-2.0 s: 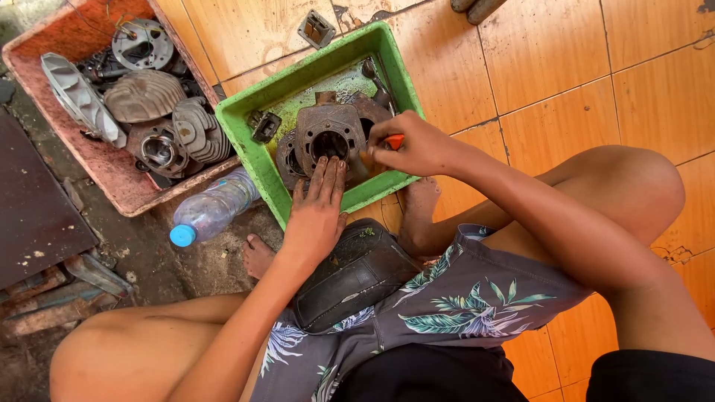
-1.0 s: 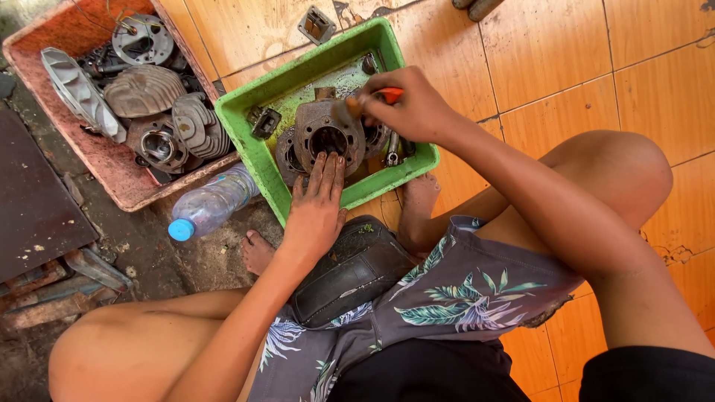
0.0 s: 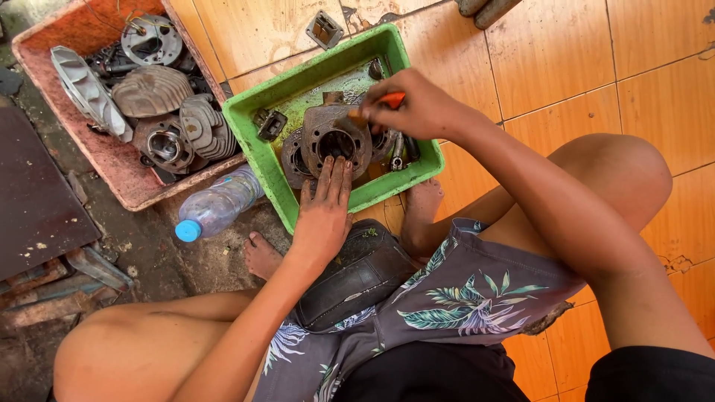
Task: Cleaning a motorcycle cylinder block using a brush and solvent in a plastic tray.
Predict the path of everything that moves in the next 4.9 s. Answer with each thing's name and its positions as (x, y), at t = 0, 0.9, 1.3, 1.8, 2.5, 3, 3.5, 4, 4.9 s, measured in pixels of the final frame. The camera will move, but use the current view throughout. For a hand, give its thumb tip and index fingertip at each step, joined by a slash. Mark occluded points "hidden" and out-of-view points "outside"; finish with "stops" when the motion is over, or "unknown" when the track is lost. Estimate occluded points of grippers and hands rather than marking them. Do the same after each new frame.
orange-handled paintbrush: (375, 107) (348, 86) (350, 97) (336, 101) (314, 130) (291, 148) (290, 144) (296, 126) (331, 69)
left hand: (347, 213)/(343, 164) (354, 206)/(354, 162) (352, 200)/(358, 161) (345, 199)/(358, 162) (363, 205)/(364, 165) (374, 204)/(370, 177) (370, 205)/(367, 179) (364, 203)/(360, 178) (366, 201)/(371, 167)
right hand: (370, 119)/(365, 118) (359, 109)/(344, 93) (345, 102)/(345, 104) (331, 107)/(330, 110) (302, 138)/(307, 135) (291, 145)/(295, 138) (287, 145)/(291, 145) (289, 128)/(296, 133) (318, 70)/(323, 72)

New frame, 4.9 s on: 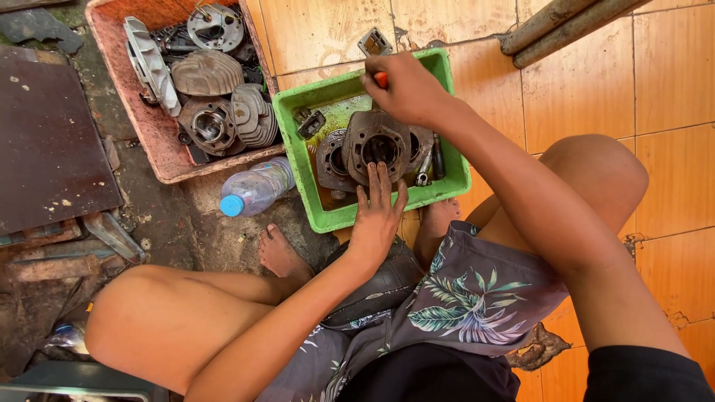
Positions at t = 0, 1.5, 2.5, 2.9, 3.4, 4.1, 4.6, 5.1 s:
orange-handled paintbrush: (379, 83) (404, 110) (416, 109) (422, 121) (419, 103) (415, 124) (425, 138) (438, 160)
left hand: (387, 211)/(396, 180) (383, 201)/(385, 167) (385, 202)/(385, 162) (383, 202)/(381, 161) (381, 203)/(382, 161) (376, 206)/(380, 163) (388, 204)/(377, 161) (367, 183)/(382, 164)
right hand: (367, 82)/(370, 84) (402, 119)/(397, 111) (413, 115)/(413, 122) (416, 129)/(415, 125) (407, 112)/(406, 107) (406, 136)/(403, 139) (413, 143)/(409, 139) (428, 159)/(424, 154)

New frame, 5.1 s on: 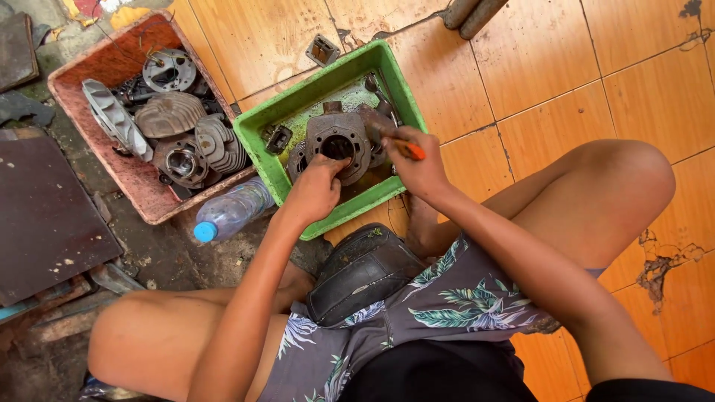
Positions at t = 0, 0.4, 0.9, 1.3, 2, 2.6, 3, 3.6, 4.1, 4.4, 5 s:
orange-handled paintbrush: (398, 144) (404, 137) (400, 125) (393, 132) (390, 159) (374, 198) (369, 215) (380, 185) (373, 195) (377, 174) (396, 125)
right hand: (387, 144)/(384, 140) (380, 135)/(380, 133) (386, 131)/(384, 130) (378, 136)/(376, 134) (371, 157)/(366, 155) (368, 205)/(362, 202) (369, 216)/(361, 216) (381, 190)/(371, 183) (367, 205)/(364, 202) (370, 183)/(368, 180) (388, 122)/(381, 121)

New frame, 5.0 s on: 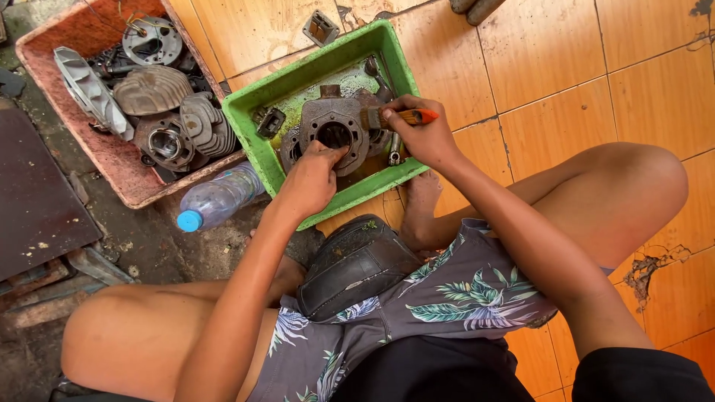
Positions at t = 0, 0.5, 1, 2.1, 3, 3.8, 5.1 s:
orange-handled paintbrush: (399, 117) (394, 118) (383, 163) (368, 212) (366, 196) (376, 188) (391, 160)
right hand: (391, 114)/(384, 113) (385, 136)/(382, 136) (374, 163)/(365, 162) (366, 222)/(355, 220) (364, 203)/(357, 198) (382, 198)/(364, 186) (378, 158)/(372, 150)

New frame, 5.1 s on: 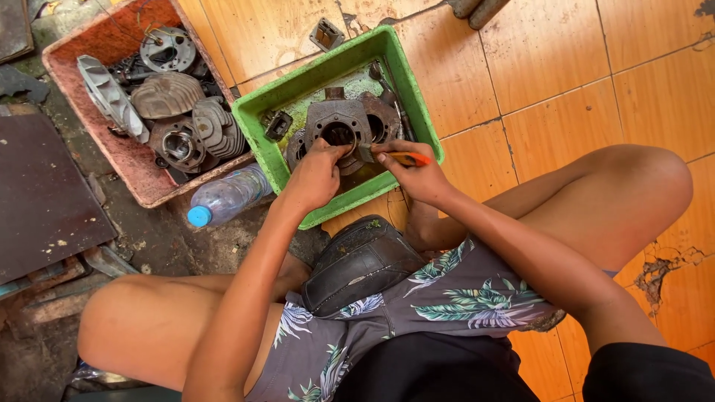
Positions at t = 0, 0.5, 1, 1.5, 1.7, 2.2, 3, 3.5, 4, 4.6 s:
orange-handled paintbrush: (392, 157) (389, 170) (407, 121) (373, 92) (361, 93) (348, 83) (296, 116) (290, 119) (281, 130) (286, 136)
left hand: (333, 163)/(349, 146) (333, 176)/(348, 142) (337, 176)/(347, 144) (348, 185)/(352, 147) (349, 186)/(352, 148) (354, 184)/(356, 149) (368, 188)/(362, 159) (376, 189)/(368, 162) stops
right hand: (380, 155)/(375, 148) (369, 168)/(366, 164) (395, 120)/(391, 112) (364, 112)/(363, 109) (354, 112)/(352, 109) (345, 108)/(348, 105) (306, 133)/(301, 135) (298, 134)/(306, 123) (294, 135)/(283, 116) (297, 143)/(288, 131)

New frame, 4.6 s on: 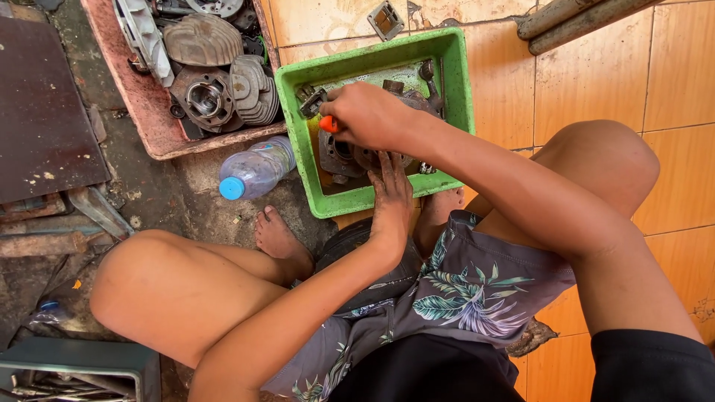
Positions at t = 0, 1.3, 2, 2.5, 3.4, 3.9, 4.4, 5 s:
orange-handled paintbrush: (331, 124) (328, 154) (359, 76) (366, 85) (402, 73) (411, 83) (421, 86) (424, 117)
left hand: (399, 199)/(399, 170) (398, 204)/(399, 177) (390, 194)/(391, 166) (390, 193)/(395, 164) (391, 191)/(400, 153) (406, 195)/(394, 145) (401, 194)/(392, 143) (390, 195)/(385, 150)
right hand: (340, 133)/(334, 119) (343, 147)/(332, 137) (361, 79)/(362, 66) (361, 94)/(366, 92) (396, 88)/(394, 74) (396, 98)/(398, 92) (403, 103)/(404, 100) (409, 131)/(401, 124)

